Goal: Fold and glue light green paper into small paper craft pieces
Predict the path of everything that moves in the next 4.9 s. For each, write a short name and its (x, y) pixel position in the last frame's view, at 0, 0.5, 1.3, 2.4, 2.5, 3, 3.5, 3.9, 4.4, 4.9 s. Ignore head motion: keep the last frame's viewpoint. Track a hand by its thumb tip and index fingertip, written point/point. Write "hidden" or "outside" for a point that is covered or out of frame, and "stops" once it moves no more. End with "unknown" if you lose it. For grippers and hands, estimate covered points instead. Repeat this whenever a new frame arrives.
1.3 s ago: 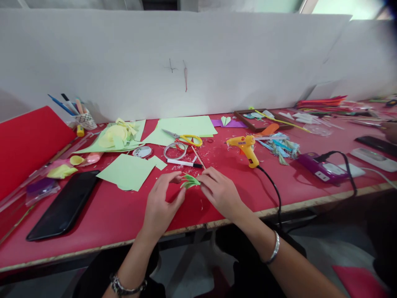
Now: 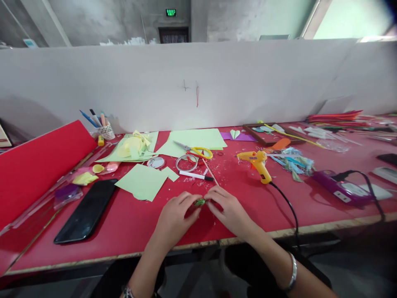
left hand: (197, 207)/(201, 199) (194, 208)/(198, 199) (197, 209)/(198, 206) (193, 204)/(193, 206) (193, 204)/(193, 206) (193, 205)/(194, 206) (190, 203)/(194, 203) (191, 203)/(195, 203) (195, 205)/(200, 203) (195, 206)/(198, 206)
right hand: (209, 202)/(203, 202) (209, 205)/(200, 197) (207, 207)/(206, 210) (208, 204)/(212, 210) (207, 203)/(216, 213) (204, 213)/(210, 217) (213, 204)/(198, 210) (206, 210)/(202, 209) (203, 208)/(199, 197) (209, 203)/(207, 201)

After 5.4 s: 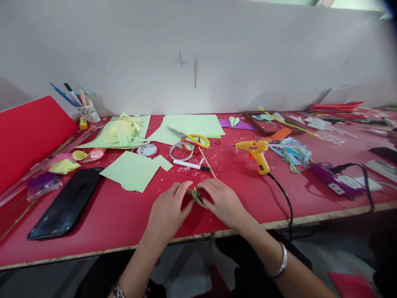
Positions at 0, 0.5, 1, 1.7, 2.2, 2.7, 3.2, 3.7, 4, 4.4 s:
left hand: (190, 198)/(191, 185) (191, 199)/(192, 192) (191, 199)/(194, 191) (190, 196)/(191, 189) (188, 197)/(191, 188) (188, 197)/(192, 191) (188, 198)/(194, 190) (188, 199)/(192, 194) stops
right hand: (203, 196)/(198, 192) (202, 197)/(199, 194) (202, 197)/(200, 197) (200, 205)/(200, 209) (203, 198)/(196, 190) (205, 193)/(201, 189) (206, 193)/(196, 188) (206, 196)/(199, 194) (205, 197)/(205, 198) (207, 197)/(209, 199)

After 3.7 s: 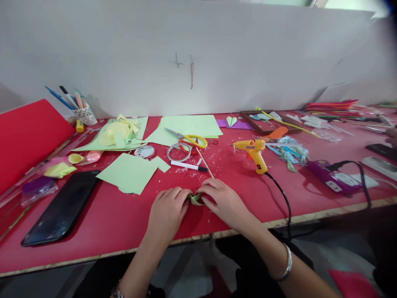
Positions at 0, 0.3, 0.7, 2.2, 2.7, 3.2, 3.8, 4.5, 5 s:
square light green paper sheet: (127, 173) (127, 173) (127, 173) (127, 173) (127, 173) (130, 169) (123, 166) (136, 155) (126, 170)
left hand: (186, 200)/(190, 195) (185, 199)/(190, 195) (184, 199)/(189, 194) (183, 197)/(183, 208) (160, 221)/(163, 211) (142, 192)/(132, 177) (127, 176)/(125, 179) (134, 162)/(129, 154) (131, 188)/(117, 172)
right hand: (204, 196)/(197, 194) (203, 197)/(203, 199) (205, 198)/(207, 200) (199, 196)/(195, 191) (198, 200)/(191, 196) stops

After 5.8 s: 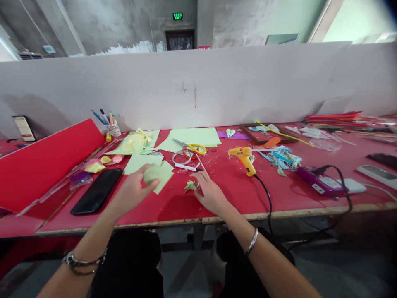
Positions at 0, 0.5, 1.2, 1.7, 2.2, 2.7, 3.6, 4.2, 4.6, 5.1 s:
fan-shaped light green paper: (157, 175) (193, 181) (190, 185) (190, 185) (181, 198) (182, 197) (187, 198) (188, 199) (189, 198) (189, 184)
left hand: (159, 179)/(157, 177) (191, 184)/(191, 181) (186, 189)/(189, 193) (185, 186)/(186, 190) (173, 182)/(175, 189) (173, 181)/(174, 189) (189, 188)/(191, 188) (189, 189)/(192, 185) (187, 187)/(192, 183) (177, 178)/(185, 169)
right hand: (195, 187)/(189, 177) (198, 179)/(200, 178) (198, 185)/(191, 185) (197, 187)/(187, 184) (200, 202)/(185, 195) (190, 201)/(187, 201) (188, 194)/(190, 198) (190, 189)/(192, 198) (189, 186)/(191, 196) (198, 179)/(194, 184)

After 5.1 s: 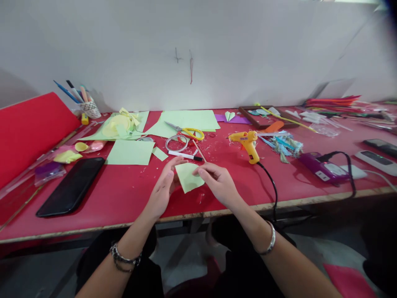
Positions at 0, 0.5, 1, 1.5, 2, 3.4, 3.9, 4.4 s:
fan-shaped light green paper: (189, 176) (193, 170) (195, 176) (194, 182) (192, 171) (184, 172) (186, 172) (181, 169)
scissors with yellow and red handles: (185, 131) (185, 131) (185, 131) (185, 131) (185, 131) hidden (179, 125) (180, 86)
coil of silver wire: (176, 144) (176, 144) (176, 144) hidden hidden hidden (182, 135) (181, 119)
left hand: (174, 169)/(182, 158) (187, 176)/(191, 187) (193, 183)/(189, 197) (184, 176)/(180, 187) (179, 172)/(179, 180) (174, 175)/(172, 186) (173, 174)/(172, 186) (168, 172)/(168, 183)
right hand: (199, 170)/(194, 175) (206, 168)/(197, 170) (206, 173)/(199, 173) (204, 180)/(195, 174) (203, 168)/(202, 161) unknown

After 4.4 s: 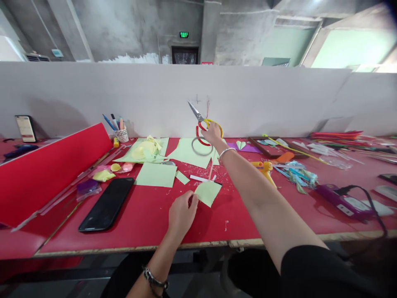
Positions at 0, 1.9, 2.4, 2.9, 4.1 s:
fan-shaped light green paper: (208, 193) (176, 147) (197, 158) (200, 157) (200, 154)
scissors with yellow and red handles: (203, 122) (228, 204) (230, 206) stops
coil of silver wire: (202, 147) (205, 162) hidden hidden hidden
left hand: (196, 194)/(195, 206) (159, 154)/(163, 165) (180, 158)/(182, 171) stops
right hand: (202, 128)/(205, 125) (230, 223)/(226, 217) unknown

